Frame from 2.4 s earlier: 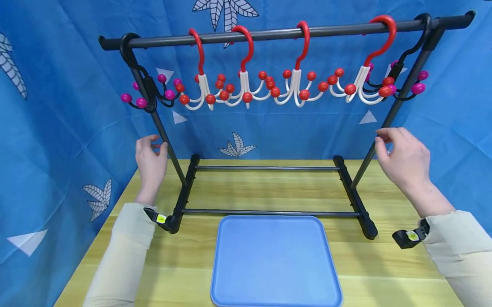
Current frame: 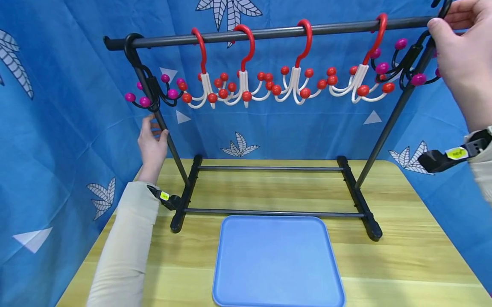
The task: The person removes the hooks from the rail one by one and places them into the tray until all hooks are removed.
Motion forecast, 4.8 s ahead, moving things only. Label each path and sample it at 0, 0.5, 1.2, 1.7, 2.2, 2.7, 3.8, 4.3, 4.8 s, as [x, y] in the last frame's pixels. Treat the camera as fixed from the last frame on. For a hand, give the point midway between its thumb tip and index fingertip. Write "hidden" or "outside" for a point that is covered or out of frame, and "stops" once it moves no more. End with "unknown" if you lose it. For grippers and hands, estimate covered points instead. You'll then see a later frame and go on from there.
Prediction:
black hook with pink balls: [410, 58] [417, 58] [417, 84] [400, 128] [362, 160] [336, 181] [313, 224] [312, 228] [310, 230]
right hand: [440, 16] [453, 11] [459, 38] [433, 92] [379, 139] [347, 167] [320, 215] [318, 222] [319, 220]

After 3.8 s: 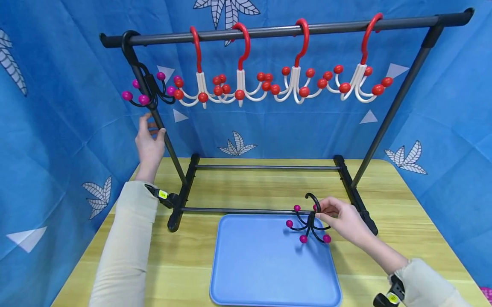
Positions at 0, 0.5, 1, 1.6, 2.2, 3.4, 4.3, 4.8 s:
red and white hook: [359, 74] [359, 74] [359, 74] [359, 74] [359, 74] [358, 74] [381, 76] [363, 123]
right hand: [317, 213] [315, 220] [316, 217] [338, 160] [372, 73] [365, 34] [397, 24] [373, 85]

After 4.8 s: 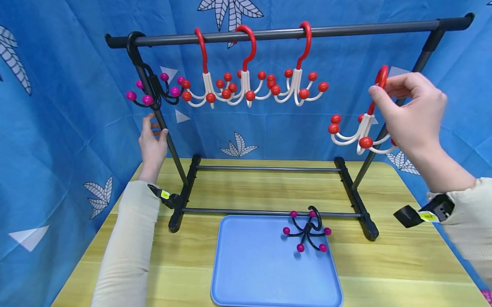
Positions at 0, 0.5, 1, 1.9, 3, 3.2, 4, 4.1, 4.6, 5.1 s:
red and white hook: [365, 125] [326, 159] [302, 186] [281, 217] [279, 231] stops
right hand: [376, 87] [334, 134] [302, 167] [281, 205] [276, 222] [276, 224] [278, 227] [278, 228] [285, 209] [299, 144]

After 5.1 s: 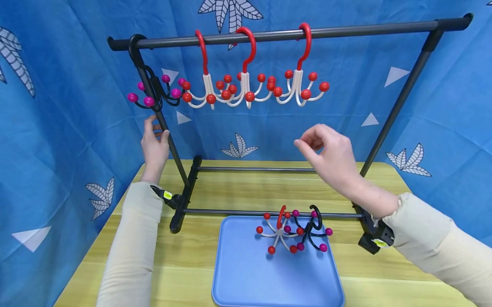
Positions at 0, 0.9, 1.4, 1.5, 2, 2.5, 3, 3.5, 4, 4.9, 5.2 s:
red and white hook: [298, 80] [298, 80] [297, 80] [296, 80] [298, 80] [298, 80] [304, 70] [307, 90] [286, 132] [256, 192] [252, 208]
right hand: [299, 144] [312, 54] [311, 46] [310, 46] [303, 51] [299, 48] [306, 38] [310, 60] [291, 109] [257, 176] [250, 192]

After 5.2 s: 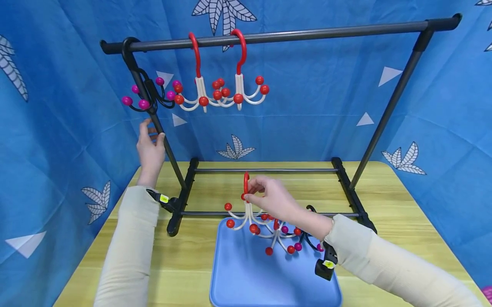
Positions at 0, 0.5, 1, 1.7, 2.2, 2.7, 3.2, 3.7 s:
red and white hook: [248, 210] [242, 226] [243, 232] stops
left hand: [160, 125] [160, 126] [160, 126] [161, 126] [159, 129] [124, 114] [141, 88] [189, 85]
right hand: [247, 194] [241, 213] [243, 222] [251, 218] [292, 168] [358, 132] [401, 104] [394, 102]

